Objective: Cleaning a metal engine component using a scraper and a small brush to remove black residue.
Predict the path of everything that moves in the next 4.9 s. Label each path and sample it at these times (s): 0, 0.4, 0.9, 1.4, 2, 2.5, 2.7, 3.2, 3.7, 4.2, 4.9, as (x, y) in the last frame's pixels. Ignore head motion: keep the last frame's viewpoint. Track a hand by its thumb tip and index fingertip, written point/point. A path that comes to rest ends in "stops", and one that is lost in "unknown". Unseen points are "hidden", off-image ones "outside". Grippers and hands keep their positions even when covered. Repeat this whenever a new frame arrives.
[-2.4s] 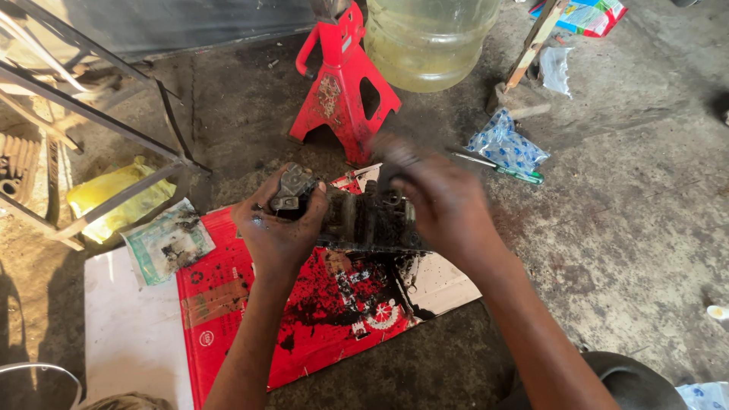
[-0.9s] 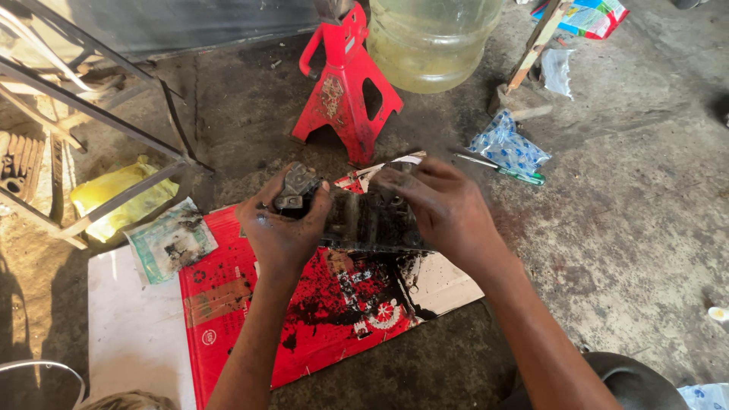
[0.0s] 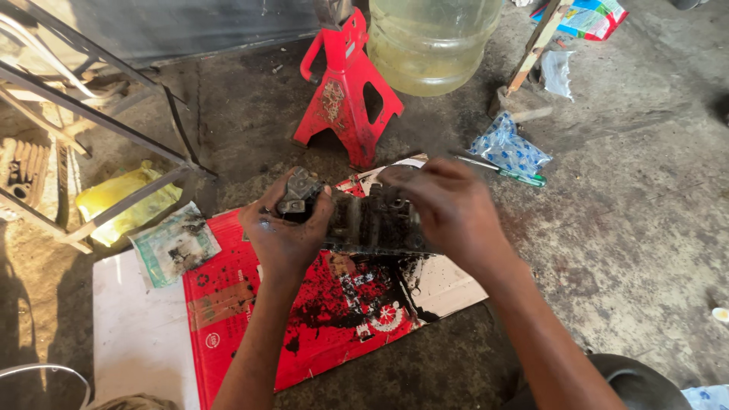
flat metal scraper blade: (394, 188) (418, 168) (393, 178) (399, 179) (419, 164) (414, 166) (407, 173) (402, 172) (403, 178) (400, 174) (431, 154)
right hand: (413, 191)/(387, 175) (423, 183)/(403, 162) (401, 187)/(394, 159) (407, 187)/(416, 141) (414, 180)/(423, 151) (411, 179)/(422, 136) (414, 180)/(424, 139) (412, 181)/(429, 138) (402, 186)/(425, 133) (414, 175)/(421, 139) (423, 165)/(440, 124)

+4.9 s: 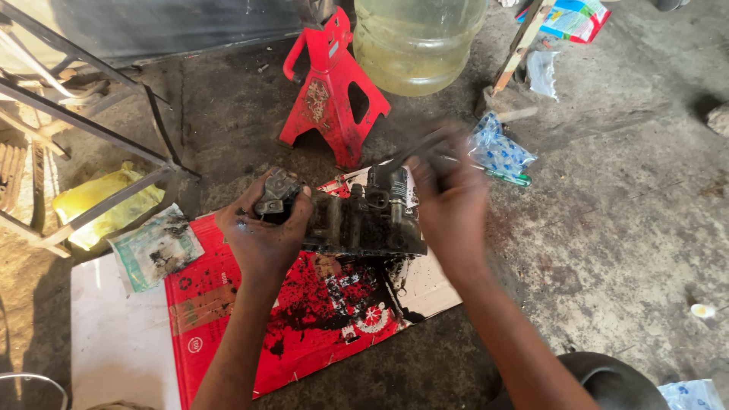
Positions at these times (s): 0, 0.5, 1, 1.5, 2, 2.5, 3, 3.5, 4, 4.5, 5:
flat metal scraper blade: (412, 154) (407, 159) (395, 161) (392, 163) (388, 169) (400, 175) (371, 227) (369, 230) (366, 206) (366, 223) (365, 212)
left hand: (302, 191)/(285, 178) (302, 190)/(283, 177) (301, 190)/(280, 176) (304, 190)/(282, 172) (303, 189)/(283, 173) (305, 184)/(289, 173) (303, 177)/(287, 164) stops
right hand: (405, 165)/(421, 124) (410, 169)/(418, 140) (395, 170)/(409, 135) (395, 172)/(409, 129) (398, 176)/(413, 133) (402, 184)/(409, 151) (389, 253)/(389, 232) (379, 254)/(388, 239) (385, 240)/(383, 221) (385, 238)/(379, 227) (389, 228)/(380, 218)

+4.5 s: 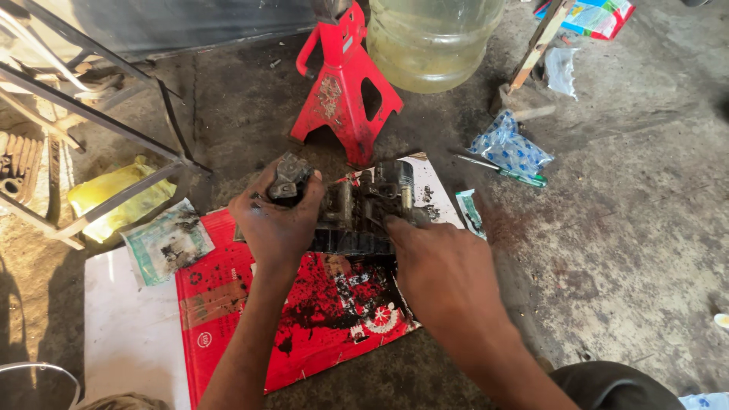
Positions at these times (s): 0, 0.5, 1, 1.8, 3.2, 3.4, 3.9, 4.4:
greasy metal engine component: (344, 211) (344, 211) (346, 212) (342, 216) (336, 218) stops
flat metal scraper blade: (382, 223) (381, 212) (372, 205) (395, 201) (378, 204) (372, 199) (384, 205) (374, 214)
right hand: (401, 239)/(395, 227) (405, 229)/(396, 219) (392, 231)/(381, 201) (388, 214)/(406, 207) (375, 211)/(382, 201) (363, 203)/(381, 196) (372, 207)/(383, 194) (365, 223)/(378, 211)

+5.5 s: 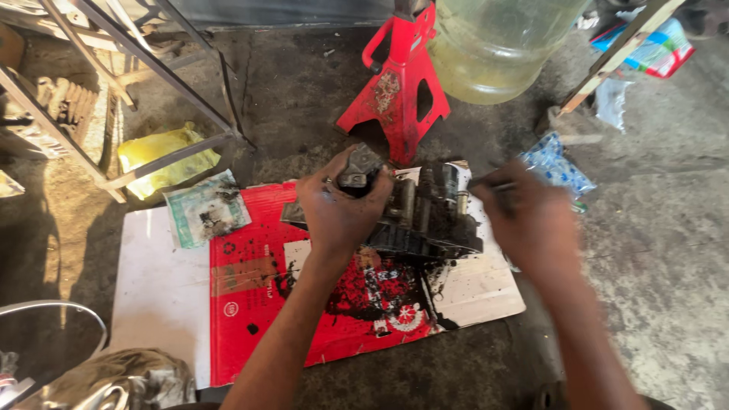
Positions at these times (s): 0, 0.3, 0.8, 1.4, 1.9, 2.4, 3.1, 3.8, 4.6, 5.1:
flat metal scraper blade: (492, 188) (446, 201) (442, 210) (435, 197) (449, 203) (445, 204) (436, 201) (446, 211) (441, 207) (440, 207)
left hand: (384, 169)/(367, 147) (384, 169)/(369, 150) (384, 168)/(373, 160) (384, 168)/(372, 153) (385, 171)/(369, 150) (384, 171)/(372, 156) stops
right hand: (469, 191)/(478, 187) (438, 207)/(451, 196) (434, 219)/(447, 211) (427, 203)/(445, 193) (436, 208)/(452, 194) (432, 201)/(438, 195) (426, 204)/(436, 202) (435, 215)/(445, 207) (433, 214)/(446, 206) (430, 217)/(442, 210)

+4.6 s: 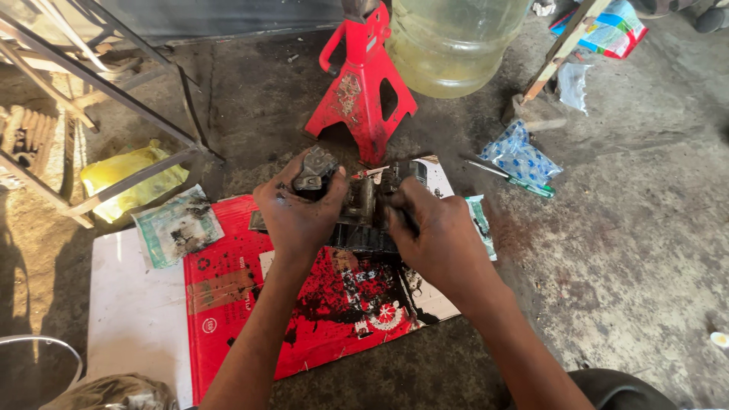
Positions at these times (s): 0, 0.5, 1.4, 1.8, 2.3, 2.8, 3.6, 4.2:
flat metal scraper blade: (395, 206) (395, 206) (398, 221) (396, 231) (377, 220) (382, 215) (381, 223) (396, 211)
left hand: (339, 170)/(327, 158) (341, 170)/(327, 161) (330, 159)/(318, 152) (289, 157)/(279, 153) (299, 159)/(285, 154) (307, 155)/(298, 151) (310, 157)/(300, 154) (311, 155)/(299, 148)
right hand: (389, 213)/(400, 204) (386, 217)/(397, 209) (392, 235)/(406, 222) (390, 238)/(390, 234) (372, 230)/(381, 230) (386, 231)/(395, 232) (379, 242)/(389, 246) (406, 230)/(419, 225)

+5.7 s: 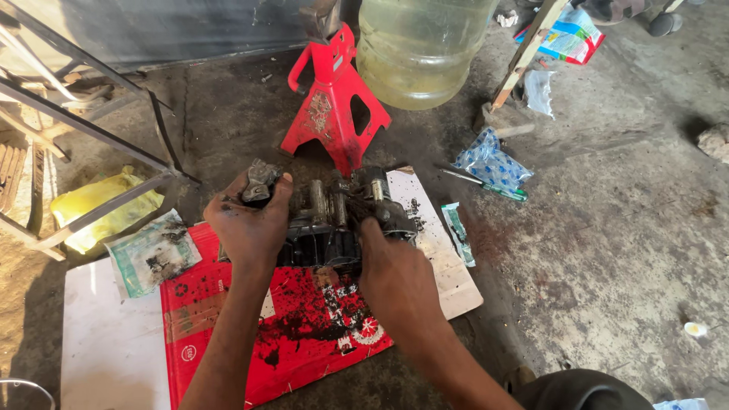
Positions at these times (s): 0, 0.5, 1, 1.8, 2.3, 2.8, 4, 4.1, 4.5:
flat metal scraper blade: (357, 219) (378, 209) (375, 208) (373, 212) (364, 220) (369, 230) hidden hidden (381, 211)
right hand: (364, 242)/(371, 239) (383, 227)/(396, 224) (378, 222)/(386, 227) (374, 230)/(386, 236) (361, 227)/(364, 252) (371, 235)/(381, 253) (365, 222)/(362, 242) (363, 218)/(359, 241) (380, 226)/(389, 241)

